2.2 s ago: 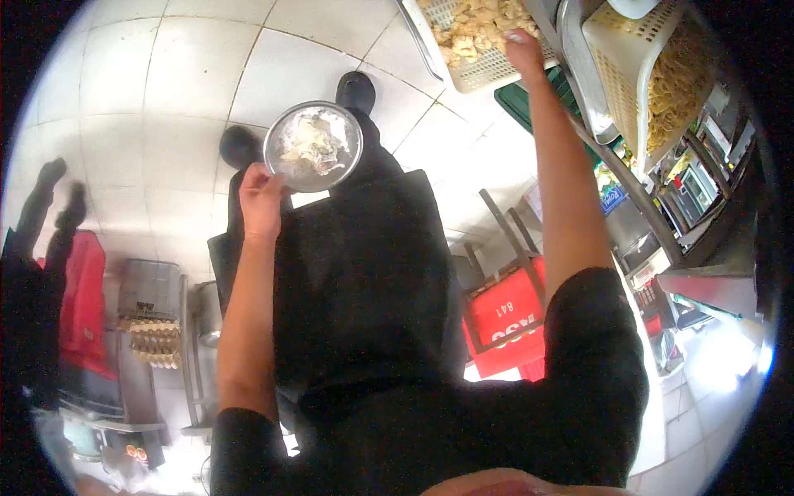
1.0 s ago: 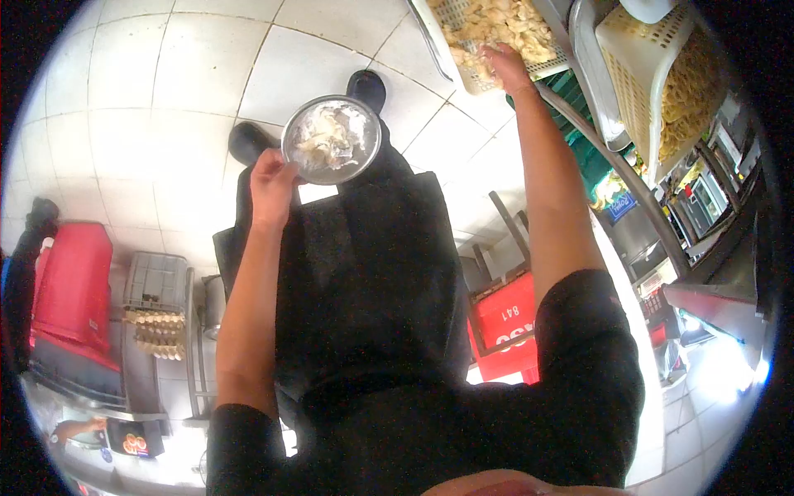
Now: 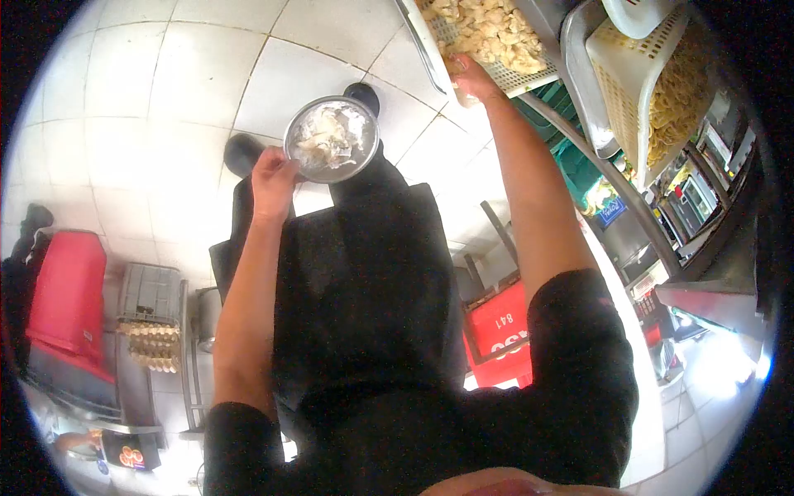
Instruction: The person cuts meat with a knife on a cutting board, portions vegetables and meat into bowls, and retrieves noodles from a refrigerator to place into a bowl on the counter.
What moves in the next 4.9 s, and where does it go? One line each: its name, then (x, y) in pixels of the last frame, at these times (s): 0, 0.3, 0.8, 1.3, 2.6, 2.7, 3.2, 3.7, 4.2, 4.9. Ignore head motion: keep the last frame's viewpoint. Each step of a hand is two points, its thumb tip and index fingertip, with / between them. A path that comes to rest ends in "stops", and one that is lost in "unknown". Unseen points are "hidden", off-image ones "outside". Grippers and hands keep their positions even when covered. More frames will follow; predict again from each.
steel bowl of pale meat pieces: (331, 139) (331, 136) (329, 136) (329, 135) (338, 157) (336, 170) (678, 401) hidden hidden hidden
handful of fried pieces: hidden (469, 38) (442, 12) (441, 33) (417, 90) (334, 154) (711, 382) hidden hidden hidden
left hand: (295, 164)/(292, 162) (296, 160)/(291, 159) (296, 159)/(292, 158) (298, 158)/(293, 156) (299, 185)/(292, 188) (307, 213)/(294, 219) outside unknown
right hand: (447, 76)/(455, 56) (461, 34)/(468, 22) (438, 9)/outside (449, 38)/(433, 23) (412, 120)/(417, 85) (355, 183)/(352, 130) (642, 298)/(659, 271) (506, 291)/(502, 286) (668, 401)/(690, 380) unknown

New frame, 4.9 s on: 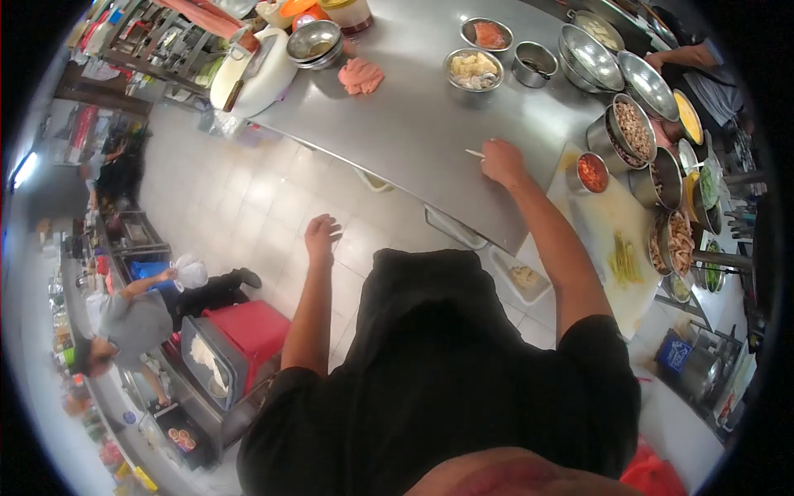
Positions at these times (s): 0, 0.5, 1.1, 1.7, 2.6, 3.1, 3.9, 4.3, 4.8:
white plastic spoon: (478, 154) (639, 184) (598, 183) (598, 183) (598, 183) (598, 183) (598, 183) (598, 183) hidden
steel vegetable bowl: (313, 41) (313, 41) (316, 41) (310, 39) (363, 240) (413, 258) (431, 252) stops
handful of chopped cabbage: hidden hidden hidden hidden hidden (487, 235) (457, 239) (424, 246) (433, 246)
left hand: (328, 221)/(330, 216) (285, 75)/(284, 77) (292, 47)/(287, 47) (284, 43)/(286, 46) (345, 256)/(343, 255) (394, 268)/(392, 268) (415, 261)/(412, 260) stops
right hand: (491, 158)/(490, 155) (629, 177)/(630, 178) (547, 260)/(555, 262) (477, 256)/(489, 251) (470, 233)/(479, 228) (482, 234)/(494, 232) (461, 224)/(479, 219) (426, 253)/(435, 238) (473, 229)/(492, 220)

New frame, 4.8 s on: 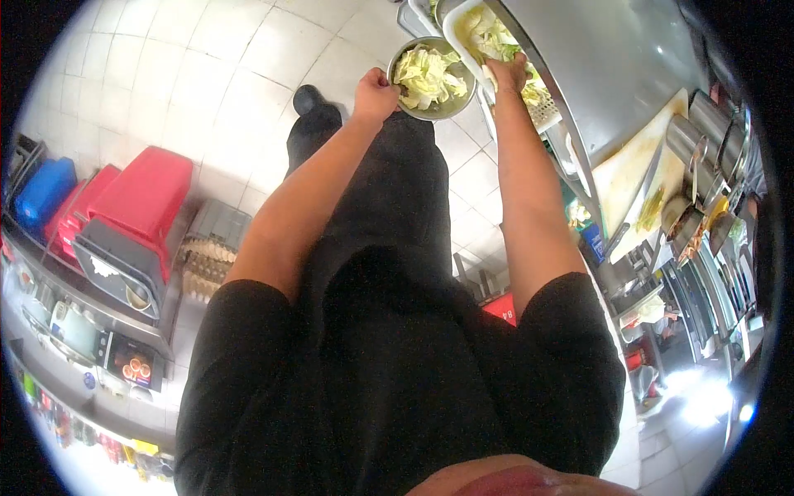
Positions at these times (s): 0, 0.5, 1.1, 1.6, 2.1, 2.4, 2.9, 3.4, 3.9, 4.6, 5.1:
steel vegetable bowl: (432, 78) (432, 78) (415, 69) (379, 67) (281, 51) (227, 34) outside outside outside outside outside
handful of chopped cabbage: (501, 52) (520, 84) (412, 66) (377, 64) (269, 48) hidden hidden hidden hidden hidden hidden
handful of chopped cabbage: hidden hidden hidden (519, 52) (292, 46) (235, 30) outside outside outside hidden hidden
left hand: (396, 90)/(392, 87) (395, 89)/(392, 87) (375, 82)/(372, 81) (343, 83)/(337, 82) (247, 80)/(242, 82) (204, 70)/(198, 70) (184, 16)/(177, 16) (192, 9)/(186, 9) (193, 2)/(188, 3) outside outside
right hand: (483, 61)/(512, 58) (509, 88)/(517, 85) (475, 68)/(486, 60) (515, 55)/(523, 55) (289, 58)/(301, 33) outside unknown

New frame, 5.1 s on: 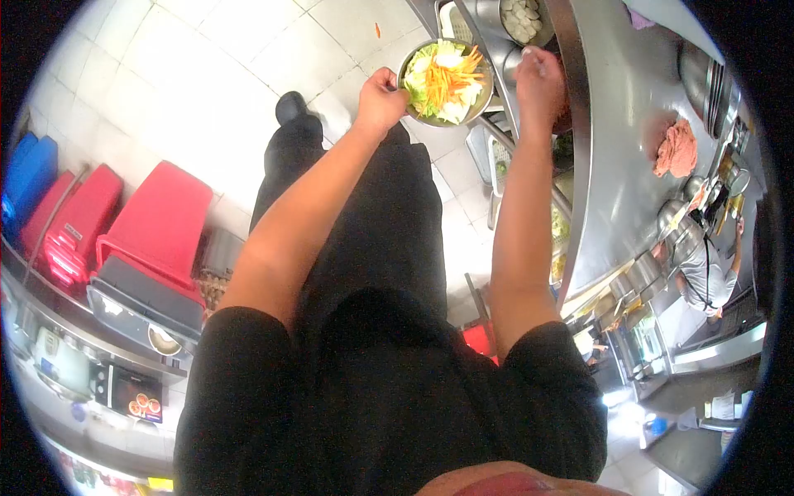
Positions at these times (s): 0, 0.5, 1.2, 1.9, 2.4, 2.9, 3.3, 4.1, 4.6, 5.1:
steel vegetable bowl: (445, 83) (405, 81) (406, 76) (408, 53) (389, 66) (388, 60) (387, 44) (348, 61) (312, 86) (318, 84)
handful of shredded carrot: (449, 79) (408, 79) (409, 73) (408, 52) (389, 63) (390, 58) (386, 44) (343, 68) (307, 92) (313, 92)
single carrot strip: (377, 30) (377, 30) (377, 30) (377, 30) (377, 30) (377, 30) (377, 30) (377, 30) (377, 30) (395, 33)
small white quail eggs: hidden (516, 1) (528, 11) (434, 59) (415, 65) (415, 60) (412, 49) hidden hidden hidden
handful of white food strips: hidden hidden hidden hidden outside outside (416, 15) (357, 53) (315, 77) (323, 78)
left hand: (405, 93)/(397, 90) (369, 99)/(360, 95) (372, 92)/(363, 88) (372, 70)/(363, 67) (354, 82)/(344, 79) (355, 78)/(345, 75) (354, 65)/(345, 62) (314, 83)/(307, 80) (287, 107)/(282, 103) (292, 103)/(289, 94)
right hand: (526, 53)/(524, 53) (504, 9)/outside (513, 13)/(522, 8) outside outside outside (432, 10)/(430, 2) outside (393, 43)/(397, 43) (394, 37)/(400, 36)

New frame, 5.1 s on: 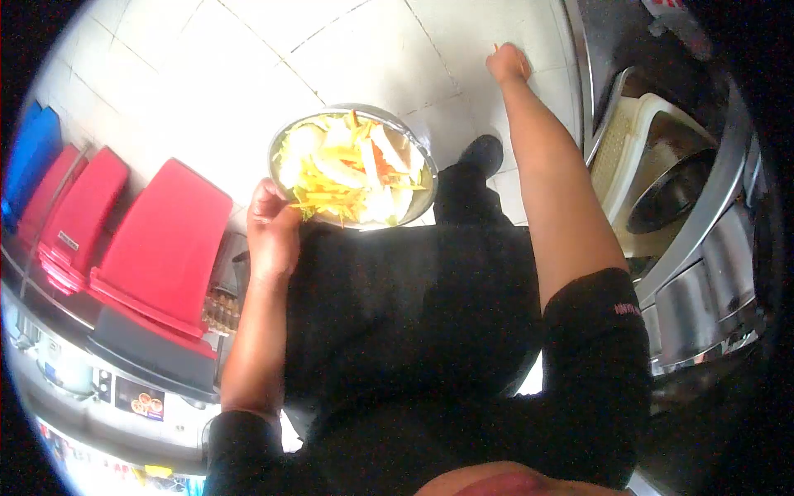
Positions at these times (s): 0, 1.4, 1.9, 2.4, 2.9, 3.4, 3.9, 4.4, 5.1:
steel vegetable bowl: (352, 169) outside outside (608, 482) (621, 465) (616, 466) (627, 452) (629, 460) (640, 469)
handful of shredded carrot: (340, 186) outside outside (605, 485) (618, 469) (613, 461) (624, 451) (623, 460) (632, 470)
single carrot strip: (496, 48) hidden outside hidden hidden hidden hidden hidden hidden
handful of white food strips: (363, 155) outside outside (616, 475) (626, 457) (627, 452) (636, 444) (634, 458) (651, 466)
handful of dark mushroom slices: hidden hidden hidden hidden (635, 449) (659, 386) (641, 446) (640, 451) (650, 460)
left hand: (300, 206)/(290, 193) outside outside outside/(607, 494) (613, 478)/(616, 478) (604, 471)/(606, 471) (616, 461)/(618, 461) (620, 466)/(622, 465) (620, 478)/(624, 480)
right hand: (494, 56)/(502, 55) (514, 460)/(515, 459) outside (529, 460)/(533, 457) (628, 453)/(630, 446) (655, 387)/(658, 381) (647, 449)/(648, 448) (638, 457)/(647, 449) (600, 456)/(603, 450)

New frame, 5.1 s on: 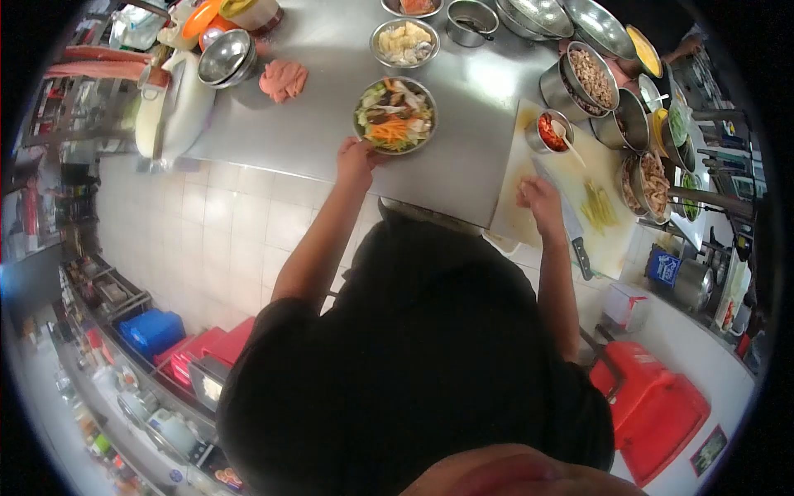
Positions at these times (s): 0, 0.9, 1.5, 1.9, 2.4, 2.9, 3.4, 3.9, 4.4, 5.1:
steel vegetable bowl: (395, 115) (322, 22) (322, 22) hidden hidden hidden hidden hidden hidden hidden
left hand: (371, 145)/(363, 140) (432, 159)/(435, 150) (628, 327)/(632, 324) (655, 326)/(656, 325) (681, 306)/(682, 305) (707, 276)/(708, 274) (726, 237)/(727, 236) (707, 200)/(706, 198) (724, 167)/(723, 168) (738, 186)/(738, 187)
right hand: (525, 186)/(522, 181) (475, 374)/(470, 378) (551, 375)/(549, 372) (549, 398)/(548, 396) (663, 356)/(663, 353) (693, 316)/(693, 314) (710, 292)/(709, 291) (736, 248)/(735, 246) (743, 232)/(742, 232) (727, 246)/(726, 246)

